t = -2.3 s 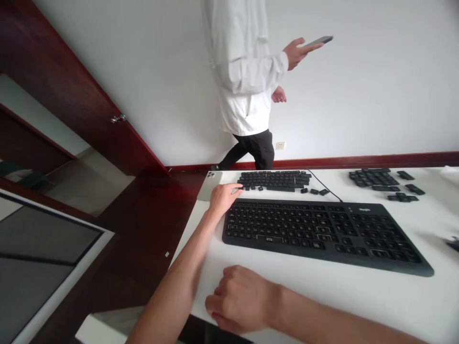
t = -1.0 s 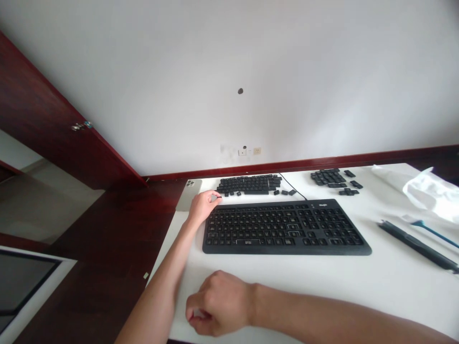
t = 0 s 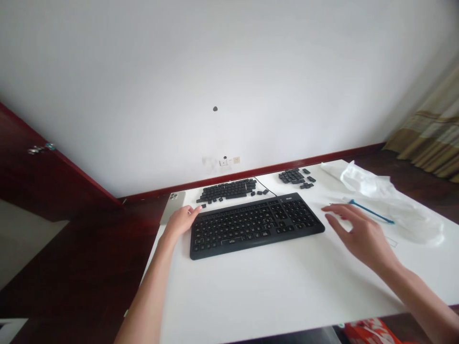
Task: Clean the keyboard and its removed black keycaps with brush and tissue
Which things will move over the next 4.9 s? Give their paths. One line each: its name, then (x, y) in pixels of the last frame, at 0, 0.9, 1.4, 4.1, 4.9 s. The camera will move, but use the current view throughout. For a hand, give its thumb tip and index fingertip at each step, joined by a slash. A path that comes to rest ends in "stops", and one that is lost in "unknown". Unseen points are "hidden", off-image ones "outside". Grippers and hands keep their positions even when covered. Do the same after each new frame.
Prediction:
black keyboard: (255, 226) (252, 225) (255, 209) (258, 214) (255, 216)
left hand: (202, 206)/(194, 218) (201, 208)/(192, 224) (178, 199)/(186, 211) (192, 212)/(195, 223) (189, 215)/(194, 225)
right hand: (328, 215)/(323, 210) (300, 210)/(304, 201) (331, 173)/(317, 186) unknown

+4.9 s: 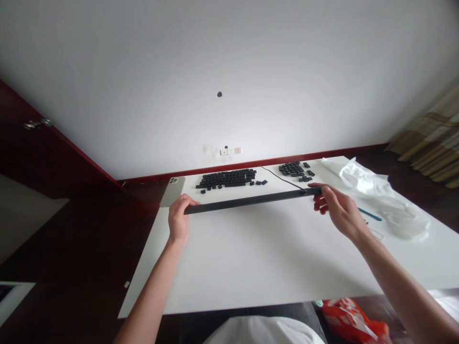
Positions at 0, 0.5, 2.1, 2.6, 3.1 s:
right hand: (322, 186)/(308, 185) (322, 194)/(309, 190) (325, 195)/(312, 194) (332, 195)/(309, 194) (328, 195)/(309, 194)

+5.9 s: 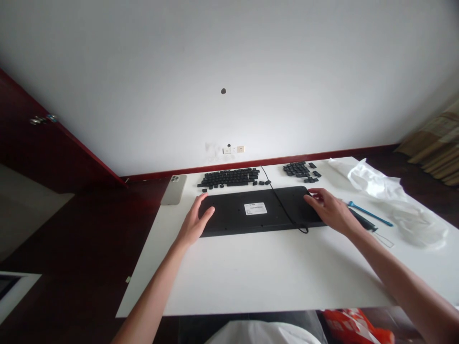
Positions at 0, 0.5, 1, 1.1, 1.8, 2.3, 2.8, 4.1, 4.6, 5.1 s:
black keyboard: (260, 211) (259, 210) (261, 212) (260, 213) (261, 211) (262, 212) (259, 206) (253, 191) (250, 188) (251, 187)
left hand: (212, 207)/(208, 193) (203, 201)/(204, 188) (200, 201)/(204, 188) (205, 203)/(206, 190) (199, 200)/(205, 190) (201, 201)/(208, 195) (182, 185)/(189, 186) (197, 178)/(201, 181) stops
right hand: (305, 196)/(308, 194) (314, 194)/(309, 182) (311, 196)/(306, 188) (308, 197)/(305, 189) (316, 195)/(307, 186) (316, 195)/(306, 189) (323, 179)/(317, 181) (317, 173)/(311, 161) (411, 209)/(420, 207) unknown

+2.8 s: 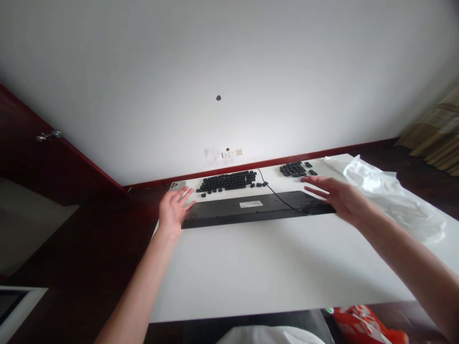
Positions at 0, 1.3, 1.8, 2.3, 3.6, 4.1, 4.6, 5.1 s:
black keyboard: (255, 208) (248, 194) stops
white tissue: (420, 220) (420, 220) (420, 220) hidden (244, 232) (241, 211) (218, 219) (208, 223)
left hand: (180, 192)/(187, 192) (194, 184)/(197, 187) (191, 183)/(195, 186) (192, 183)/(195, 187) (192, 185)/(195, 188) (192, 185)/(193, 190) stops
right hand: (315, 179)/(310, 181) (308, 173)/(303, 162) (405, 203)/(414, 201) unknown

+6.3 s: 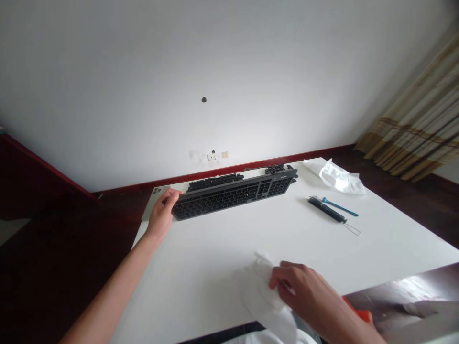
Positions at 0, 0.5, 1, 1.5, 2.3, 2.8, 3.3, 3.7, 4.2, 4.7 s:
black keyboard: (235, 195) (233, 194) (236, 196) (235, 194) (242, 220) stops
white tissue: (267, 291) (317, 246) (364, 203) stops
left hand: (177, 193)/(180, 198) (177, 190)/(180, 196) (176, 197)/(180, 202) (180, 186)/(185, 191) (189, 207)/(188, 206) (192, 205)/(191, 203) (181, 196)/(185, 195) (189, 202)/(193, 198) (188, 202)/(189, 200) (188, 202)/(187, 195)

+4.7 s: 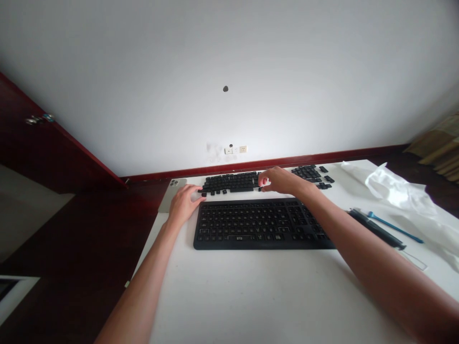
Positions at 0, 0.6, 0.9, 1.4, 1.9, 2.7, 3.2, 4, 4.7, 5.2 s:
left hand: (204, 197)/(203, 190) (204, 197)/(204, 193) (204, 196)/(204, 193) (203, 196)/(204, 196) (203, 196)/(205, 194) (203, 197)/(205, 194) (201, 196)/(206, 194) (200, 196)/(206, 194) (200, 197)/(208, 192) (200, 196)/(214, 192)
right hand: (263, 189)/(261, 188) (264, 189)/(261, 190) (265, 189)/(262, 191) (263, 190)/(259, 192) (270, 185)/(267, 185) (270, 189)/(266, 190) (269, 189)/(265, 188) (274, 194)/(270, 190) (263, 192)/(263, 188) (264, 190)/(264, 189)

